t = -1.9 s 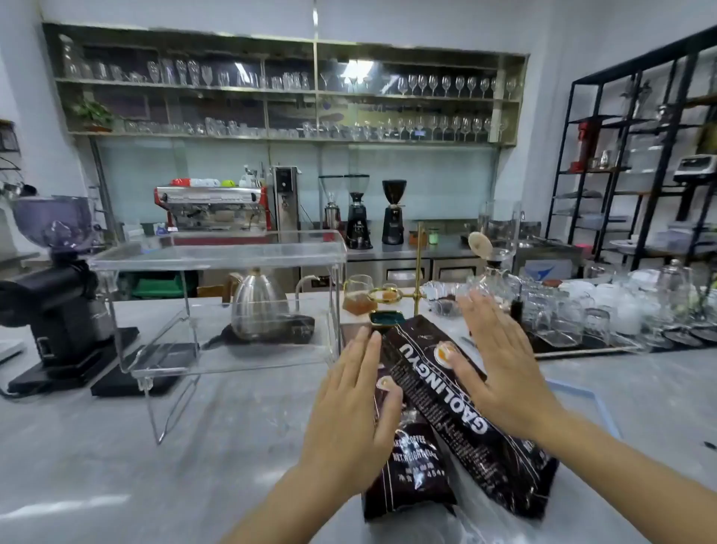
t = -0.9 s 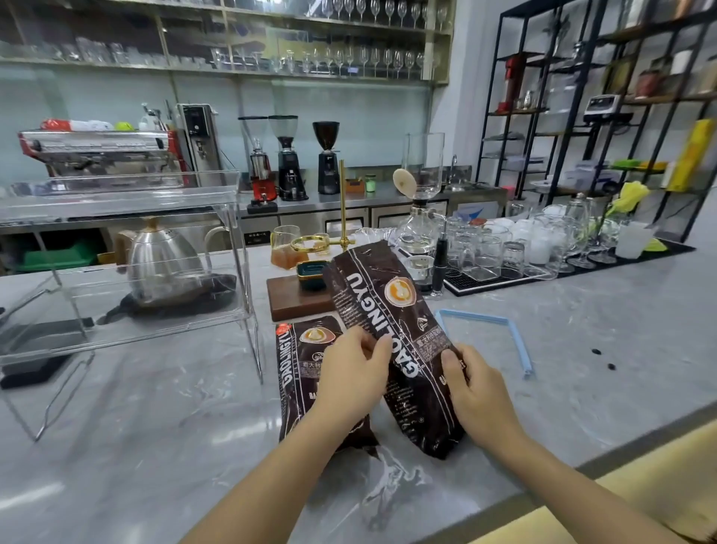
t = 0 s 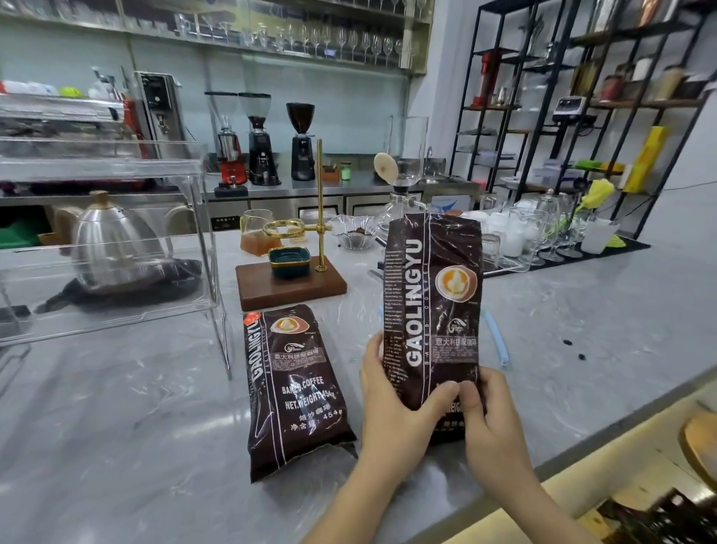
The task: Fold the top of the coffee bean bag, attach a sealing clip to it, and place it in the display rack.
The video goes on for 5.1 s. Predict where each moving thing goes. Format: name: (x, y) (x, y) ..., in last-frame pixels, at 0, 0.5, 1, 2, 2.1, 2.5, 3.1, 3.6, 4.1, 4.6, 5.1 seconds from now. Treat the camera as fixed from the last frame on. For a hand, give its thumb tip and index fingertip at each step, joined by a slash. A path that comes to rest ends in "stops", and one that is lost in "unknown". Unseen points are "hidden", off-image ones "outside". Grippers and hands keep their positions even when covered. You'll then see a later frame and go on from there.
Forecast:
dark brown coffee bean bag: (434, 325) (422, 326) (431, 331) (444, 335) (446, 336) (428, 331) (415, 326) (425, 321) (430, 325) (444, 327) (458, 347)
left hand: (457, 388)/(389, 330) (463, 400)/(409, 343) (464, 413)/(412, 336) (461, 424)/(421, 362) (462, 422)/(422, 365) (450, 404)/(404, 350) (427, 379)/(404, 343) (434, 375)/(381, 330) (412, 373)/(397, 347) (426, 378)/(419, 349) (447, 370)/(429, 346)
right hand: (464, 383)/(458, 376) (465, 347)/(465, 329) (409, 224)/(398, 201) (410, 215)/(422, 220) (406, 217)/(416, 221) (486, 351)/(485, 338) (436, 413)/(439, 384) (447, 388)/(435, 379) (451, 394)/(441, 378) (468, 376)/(463, 355) (482, 368)/(484, 351)

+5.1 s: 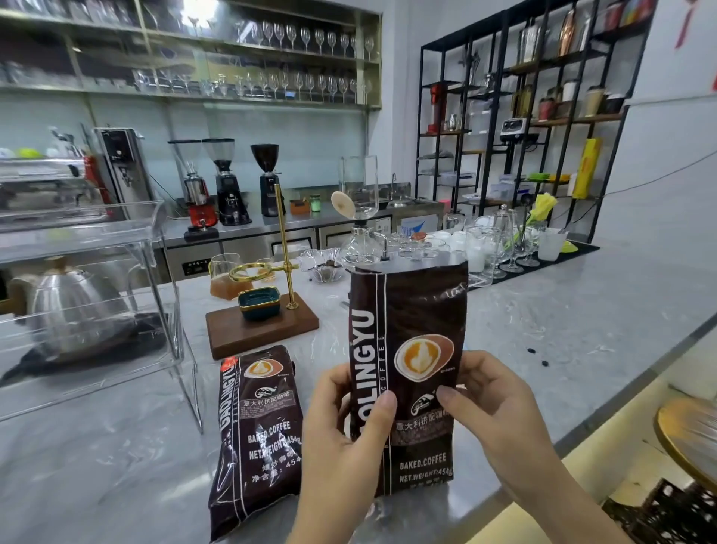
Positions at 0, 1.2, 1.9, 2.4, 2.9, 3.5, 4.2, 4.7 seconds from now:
dark brown coffee bean bag: (408, 376) (406, 417) (407, 416) (403, 420) (407, 425) (396, 417) (381, 404) (382, 407)
left hand: (400, 399)/(383, 378) (388, 363)/(350, 354) (374, 349)/(385, 349) (361, 315)/(371, 339) (360, 375)/(374, 391) (357, 386)/(373, 406) (347, 368)/(355, 407) (367, 396)/(374, 390)
right hand: (439, 391)/(438, 374) (456, 356)/(457, 352) (458, 347)/(432, 326) (446, 319)/(422, 350) (463, 374)/(420, 357) (436, 380)/(403, 377) (419, 354)/(388, 356) (383, 389)/(377, 372)

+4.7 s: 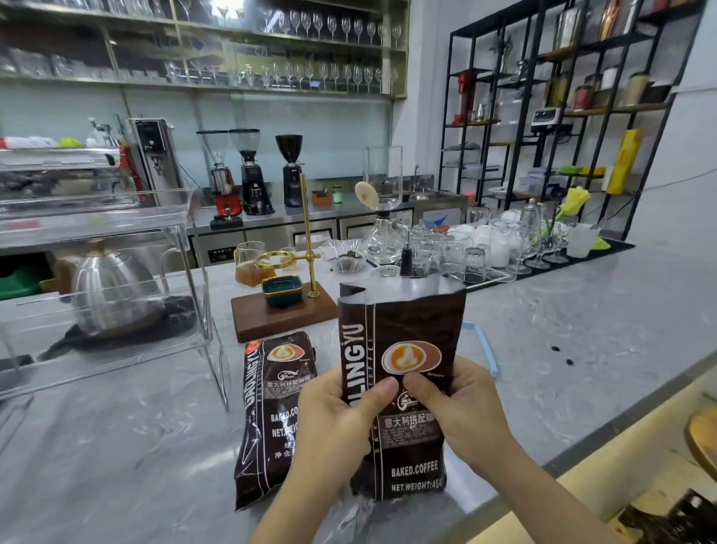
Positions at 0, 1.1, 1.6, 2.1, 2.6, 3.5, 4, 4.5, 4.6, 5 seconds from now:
dark brown coffee bean bag: (402, 395) (410, 393) (411, 409) (416, 430) (415, 433) (416, 433) (406, 428) (399, 435) stops
left hand: (388, 384)/(395, 378) (389, 340)/(405, 327) (365, 344)/(387, 323) (370, 367)/(389, 385) (404, 358)/(399, 347) (367, 334)/(404, 356) (368, 339)/(392, 344) (393, 381)/(390, 378) (391, 382)/(391, 375) (406, 390)/(399, 380)
right hand: (404, 377)/(398, 361) (433, 343)/(420, 323) (440, 337)/(417, 315) (439, 347)/(429, 350) (428, 363)/(422, 339) (453, 324)/(420, 358) (434, 331)/(408, 344) (403, 383)/(399, 369) (405, 385)/(400, 372) (405, 380)/(405, 378)

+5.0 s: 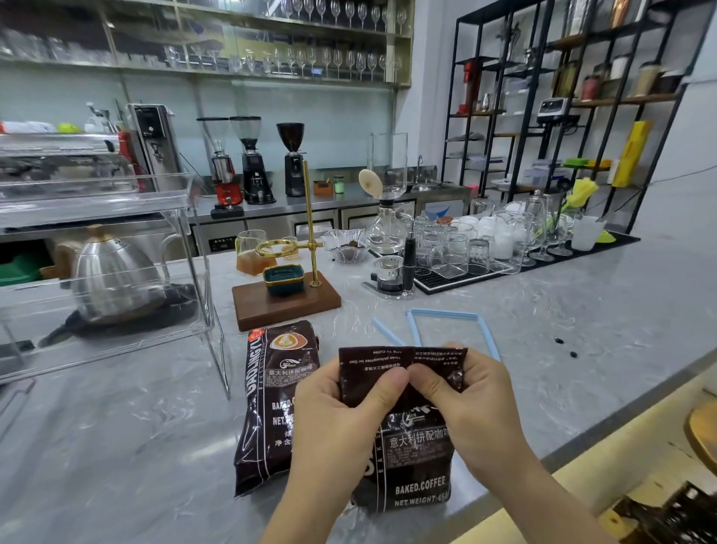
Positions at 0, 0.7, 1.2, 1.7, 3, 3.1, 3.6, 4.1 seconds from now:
light blue sealing clip: (397, 337) (397, 337) (397, 337) (397, 337) (401, 319) (404, 308) (433, 322) (397, 325)
left hand: (411, 379)/(404, 369) (395, 370)/(400, 384) (399, 392)/(403, 383) (401, 388)/(401, 387) (389, 384)/(389, 376) (388, 387)/(390, 377) (387, 385)/(391, 394) (388, 385)/(390, 387)
right hand: (409, 369)/(410, 367) (409, 372)/(401, 365) (400, 374)/(409, 383) (416, 379)/(407, 383) (420, 341)/(419, 367) (432, 335)/(416, 339) (491, 347)/(441, 340) (456, 357)/(428, 332)

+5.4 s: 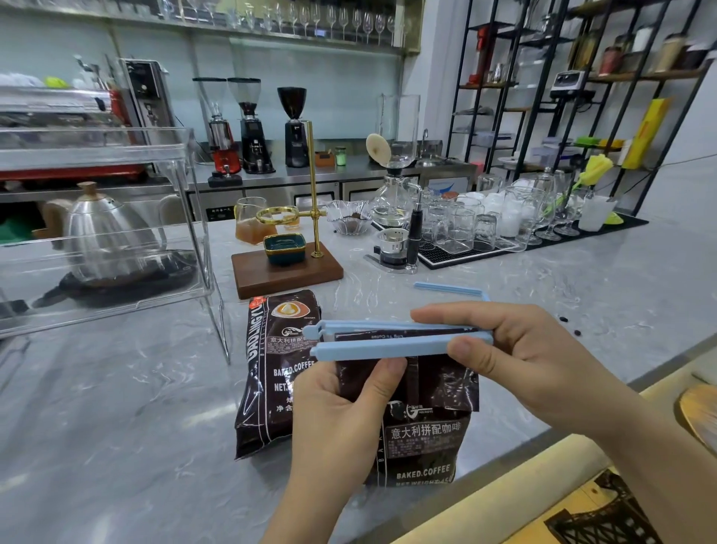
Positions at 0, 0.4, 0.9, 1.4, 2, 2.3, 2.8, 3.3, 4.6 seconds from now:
dark brown coffee bean bag: (412, 409) (410, 409) (408, 410) (404, 410) (404, 412) (405, 412) (413, 405) (436, 391) (362, 396)
light blue sealing clip: (398, 340) (395, 342) (391, 341) (395, 338) (395, 342) (396, 343) (402, 338) (422, 316) (320, 248)
left hand: (401, 360)/(403, 346) (402, 355)/(405, 342) (403, 356)/(404, 346) (367, 336)/(356, 314) (366, 336)/(359, 327) (355, 335)/(356, 332) (425, 400)/(401, 353) (462, 418)/(413, 367) (337, 351)/(347, 346)
right hand: (448, 343)/(415, 318) (443, 342)/(409, 323) (435, 341)/(405, 326) (444, 330)/(413, 320) (455, 339)/(414, 321) (443, 337)/(415, 327) (428, 392)/(421, 369) (469, 356)/(437, 365) (387, 359)/(367, 344)

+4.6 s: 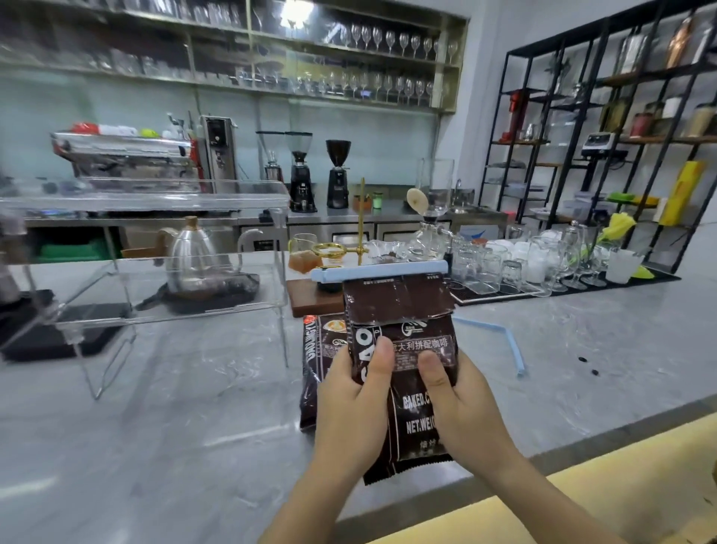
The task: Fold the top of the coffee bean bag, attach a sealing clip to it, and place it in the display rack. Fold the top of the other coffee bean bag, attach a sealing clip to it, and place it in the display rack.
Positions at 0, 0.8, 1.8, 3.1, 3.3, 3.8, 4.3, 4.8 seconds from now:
dark brown coffee bean bag: (403, 376) (182, 362) (130, 276) (134, 268) (132, 269) (134, 268) (125, 277) (125, 277)
light blue sealing clip: (380, 271) (155, 255) (110, 224) (128, 236) (126, 237) (131, 238) (137, 243) (137, 243)
left hand: (391, 337)/(393, 342) (155, 350)/(129, 321) (124, 317)/(103, 266) (106, 294)/(134, 248) (115, 287)/(128, 246) (121, 289)/(130, 250) (143, 297)/(160, 275) (303, 356)/(307, 352)
right hand: (422, 352)/(406, 344) (180, 333)/(176, 333) (118, 332)/(124, 262) (113, 296)/(150, 239) (122, 294)/(140, 247) (129, 296)/(147, 252) (174, 312)/(165, 281) (383, 339)/(374, 327)

